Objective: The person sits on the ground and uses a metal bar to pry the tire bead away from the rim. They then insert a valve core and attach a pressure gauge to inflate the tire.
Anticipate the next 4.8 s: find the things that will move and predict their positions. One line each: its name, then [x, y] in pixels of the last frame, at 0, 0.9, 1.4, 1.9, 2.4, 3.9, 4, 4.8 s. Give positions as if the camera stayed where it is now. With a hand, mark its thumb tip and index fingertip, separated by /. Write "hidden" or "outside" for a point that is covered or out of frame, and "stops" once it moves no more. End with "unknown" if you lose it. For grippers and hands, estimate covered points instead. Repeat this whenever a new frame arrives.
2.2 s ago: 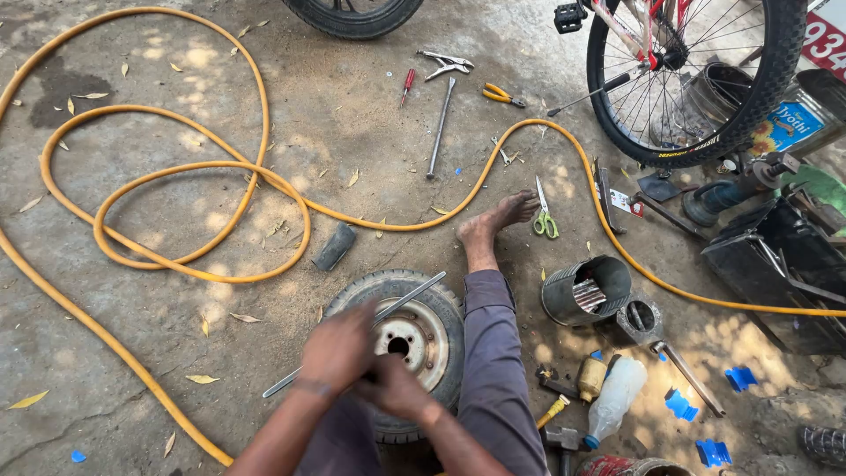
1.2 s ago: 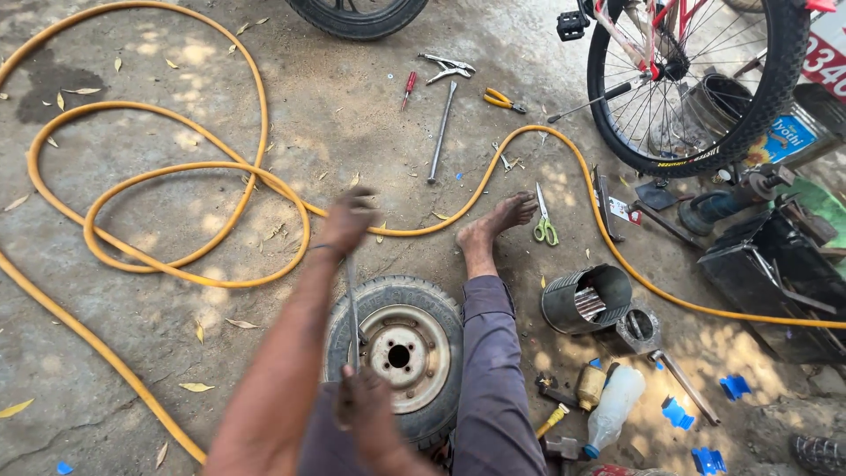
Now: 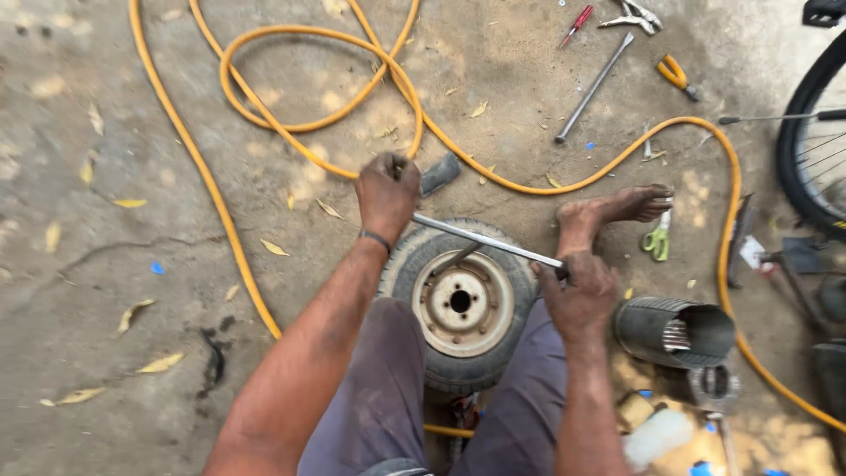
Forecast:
metal T-handle socket wrench: [481, 242] [475, 233] [472, 240] [440, 220] [566, 290] [505, 264] [527, 271] [528, 278]
left hand: [409, 165]/[405, 170] [432, 132]/[427, 132] unknown
right hand: [532, 267]/[560, 273] [506, 292]/[529, 308] [490, 292]/[488, 312] [461, 252]/[472, 252] [559, 276]/[588, 290] [509, 314]/[492, 325] [518, 313]/[504, 321] [562, 308]/[568, 310]

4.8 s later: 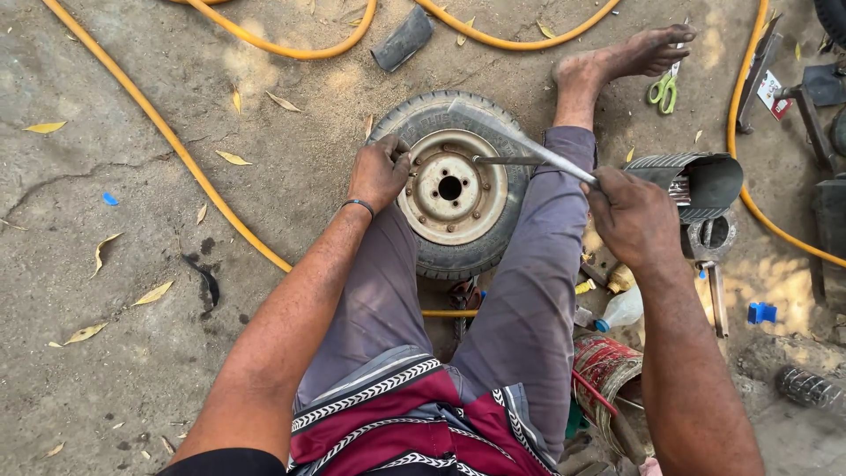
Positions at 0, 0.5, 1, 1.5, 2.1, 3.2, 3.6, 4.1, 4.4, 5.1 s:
metal T-handle socket wrench: [549, 159] [549, 199] [538, 122] [556, 133] [560, 196] [586, 176] [578, 180] [558, 207] [570, 225] [563, 233]
left hand: [405, 160]/[405, 154] [413, 132]/[414, 135] [530, 141]/[503, 131] [549, 125]/[523, 122] [389, 191]/[389, 182] [599, 145]/[547, 139] [460, 163]/[446, 132] [408, 171]/[404, 162] [522, 129]/[519, 115] [464, 149]/[459, 130]
right hand: [588, 191]/[596, 193] [585, 204]/[607, 190] [547, 137]/[592, 121] [542, 147]/[571, 141] [570, 200]/[572, 191] [602, 214]/[631, 244] [568, 174]/[591, 182] [555, 220]/[575, 216] [567, 277]/[561, 262] [545, 240]/[564, 241]

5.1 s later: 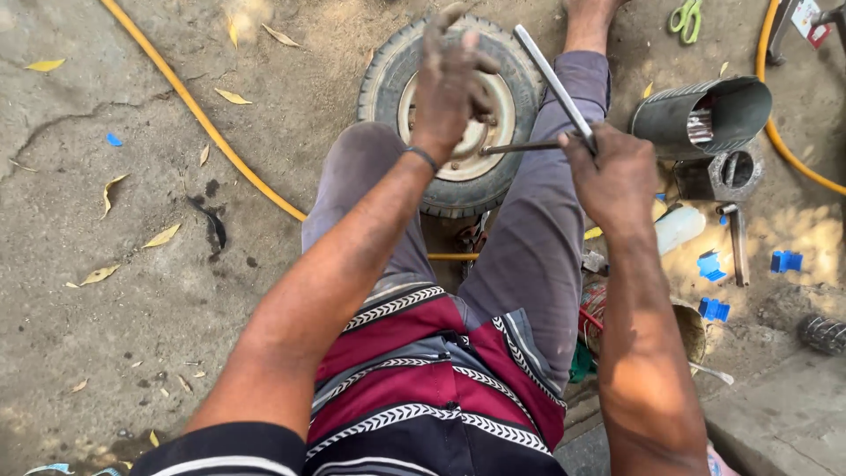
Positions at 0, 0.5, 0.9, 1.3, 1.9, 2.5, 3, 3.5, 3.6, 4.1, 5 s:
metal T-handle socket wrench: [571, 132] [494, 139] [507, 143] [514, 164] [523, 146] [529, 160] [496, 127] [502, 161] [499, 140] [510, 107] [465, 111]
left hand: [470, 49]/[465, 32] [464, 193]/[491, 167] [513, 57]/[504, 65] [570, 78]/[566, 75] [547, 68]/[544, 68] [449, 161]/[459, 154] [445, 116]/[466, 100] [522, 104]/[508, 97] [507, 122]/[505, 122] [448, 135]/[451, 128] [417, 35]/[412, 44]
right hand: [552, 139]/[571, 143] [505, 181]/[525, 153] [523, 192]/[520, 179] [508, 208]/[498, 221] [522, 208]/[509, 221] [519, 215]/[506, 234] [501, 174]/[510, 194] [483, 207]/[486, 226] [483, 207]/[488, 220] [514, 159]/[510, 181] [478, 143]/[503, 151]

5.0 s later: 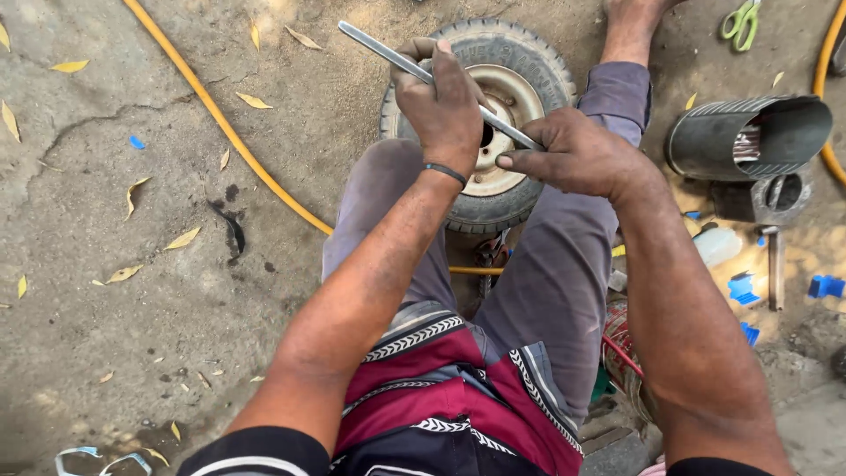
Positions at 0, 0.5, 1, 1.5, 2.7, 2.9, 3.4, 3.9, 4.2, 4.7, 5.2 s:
metal T-handle socket wrench: [489, 119] [466, 60] [599, 42] [501, 61] [449, 94] [432, 126] [556, 79] [675, 93] stops
left hand: [440, 43]/[433, 50] [490, 33]/[480, 34] [424, 104]/[416, 82] [410, 100]/[413, 89] [476, 172]/[463, 158] [491, 174]/[482, 171] [658, 164]/[646, 125] [461, 179]/[465, 168] [455, 187]/[451, 183] [457, 195]/[451, 195] [486, 205]/[487, 199]
right hand: [501, 163]/[528, 171] [493, 130]/[512, 101] [636, 19]/[666, 23] [497, 76]/[524, 69] outside [455, 117]/[475, 61] [656, 163]/[670, 178] [677, 211]/[686, 217] [585, 234]/[584, 235] [604, 256]/[610, 256] [589, 242]/[589, 240]

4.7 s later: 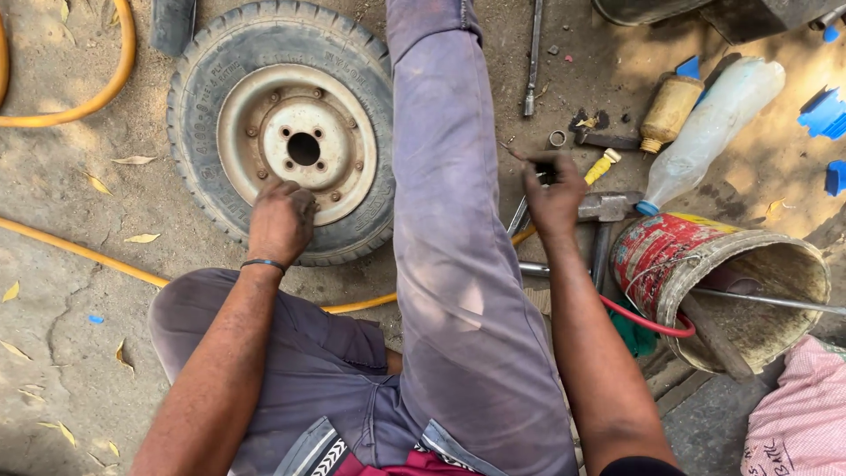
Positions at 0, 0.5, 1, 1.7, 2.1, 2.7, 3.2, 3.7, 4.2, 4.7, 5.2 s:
small metal valve core tool: [529, 160] hidden hidden [343, 171] [338, 168] [328, 173] [331, 169] [336, 170] [339, 167] [324, 168] [329, 172]
left hand: [318, 203]/[314, 206] [351, 196]/[348, 190] [344, 191]/[340, 187] [343, 187]/[334, 169] [331, 186]/[339, 170] [338, 187]/[344, 173] [342, 185]/[340, 172] [340, 187]/[347, 173] [343, 187]/[346, 173] [347, 183]/[345, 165] [347, 181]/[346, 169]
right hand: [528, 163]/[535, 159] [525, 137]/[525, 133] [548, 92]/[554, 78] [348, 180]/[344, 168] [352, 175]/[339, 161] [341, 174]/[328, 160] [339, 176]/[329, 156] [342, 174]/[344, 162] [344, 177]/[353, 162] [323, 175]/[346, 163] [329, 170]/[350, 159]

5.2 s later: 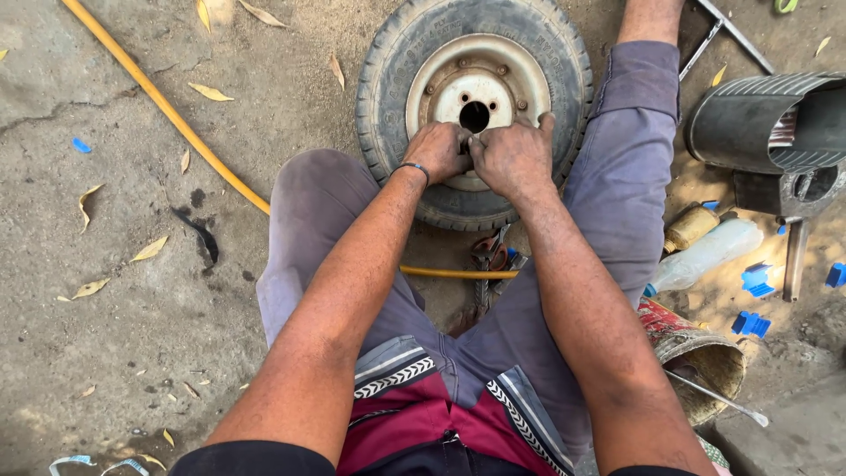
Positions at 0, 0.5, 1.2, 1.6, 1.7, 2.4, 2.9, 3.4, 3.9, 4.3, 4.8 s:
yellow air hose: [165, 108] [165, 108] [165, 108] [165, 108] [165, 108] [165, 108] [165, 108] [165, 108] [543, 248] [569, 215] outside
small metal valve core tool: [471, 145] [470, 140] [470, 148] [470, 146] [469, 144] [469, 146] [701, 119] hidden hidden hidden hidden
left hand: [467, 160]/[468, 151] [467, 163]/[467, 151] [459, 162]/[468, 146] [453, 160]/[477, 131] [452, 158]/[479, 131] [447, 155]/[473, 137] [459, 165]/[468, 164] [473, 162]/[475, 157] [509, 271]/[497, 254] [532, 198]/[519, 212] [517, 231]/[522, 220]
right hand: [479, 144]/[493, 145] [475, 142]/[491, 148] [473, 154]/[487, 149] [485, 166]/[484, 151] [486, 164]/[484, 155] [478, 160]/[483, 158] [675, 106]/[686, 112] [610, 254]/[616, 258] [582, 241]/[585, 245] [680, 253]/[678, 249] [759, 249]/[714, 215]

